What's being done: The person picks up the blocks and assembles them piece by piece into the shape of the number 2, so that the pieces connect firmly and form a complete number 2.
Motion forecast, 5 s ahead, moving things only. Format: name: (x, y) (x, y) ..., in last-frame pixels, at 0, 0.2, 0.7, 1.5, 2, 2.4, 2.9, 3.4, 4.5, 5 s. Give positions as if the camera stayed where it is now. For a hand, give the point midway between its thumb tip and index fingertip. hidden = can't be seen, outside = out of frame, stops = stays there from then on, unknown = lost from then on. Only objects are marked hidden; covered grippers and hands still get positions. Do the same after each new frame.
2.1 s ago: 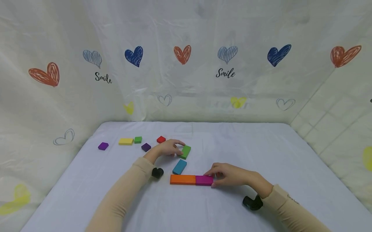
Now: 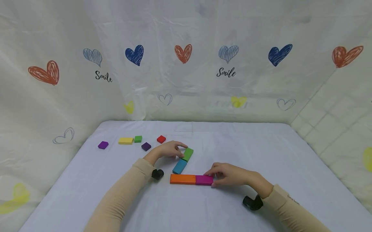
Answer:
left hand: (191, 153) (191, 153) (190, 153) (190, 153) (191, 153) (191, 153) (190, 153) (185, 156) (172, 165) (155, 148)

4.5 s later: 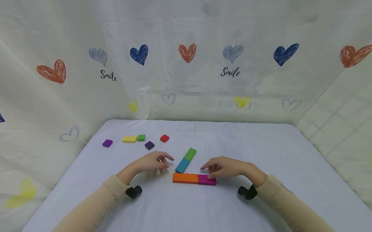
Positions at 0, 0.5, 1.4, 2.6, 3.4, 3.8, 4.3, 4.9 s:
small dark purple block: (149, 145) (149, 145) (150, 145) (160, 144) (171, 139) (174, 139) (179, 137) (187, 141)
left hand: (175, 164) (159, 147) (153, 145) (165, 145) (176, 139) (179, 139) (184, 137) (192, 141)
right hand: (210, 176) (199, 169) (198, 169) unknown

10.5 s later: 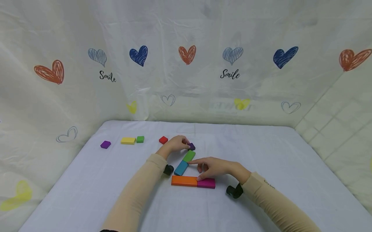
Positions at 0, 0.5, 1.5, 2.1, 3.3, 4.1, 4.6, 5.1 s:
small red block: (163, 140) (163, 140) (163, 140) (164, 139) (165, 141) (169, 140) (173, 140) (178, 140)
left hand: (195, 147) (195, 146) (169, 134) (166, 139) (168, 141) (171, 141) (176, 141) (181, 141)

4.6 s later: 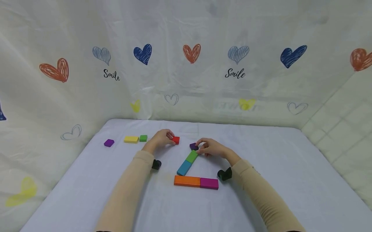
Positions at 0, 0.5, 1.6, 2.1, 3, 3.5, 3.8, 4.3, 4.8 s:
small red block: (176, 140) (181, 140) (186, 140) stops
left hand: (179, 140) (185, 141) (189, 141) stops

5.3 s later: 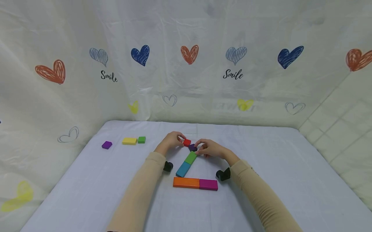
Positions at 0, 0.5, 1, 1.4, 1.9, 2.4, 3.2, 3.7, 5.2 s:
left hand: (190, 142) (189, 142) (189, 142) (189, 142) (185, 141) (169, 136) (145, 135) (141, 138) (145, 140)

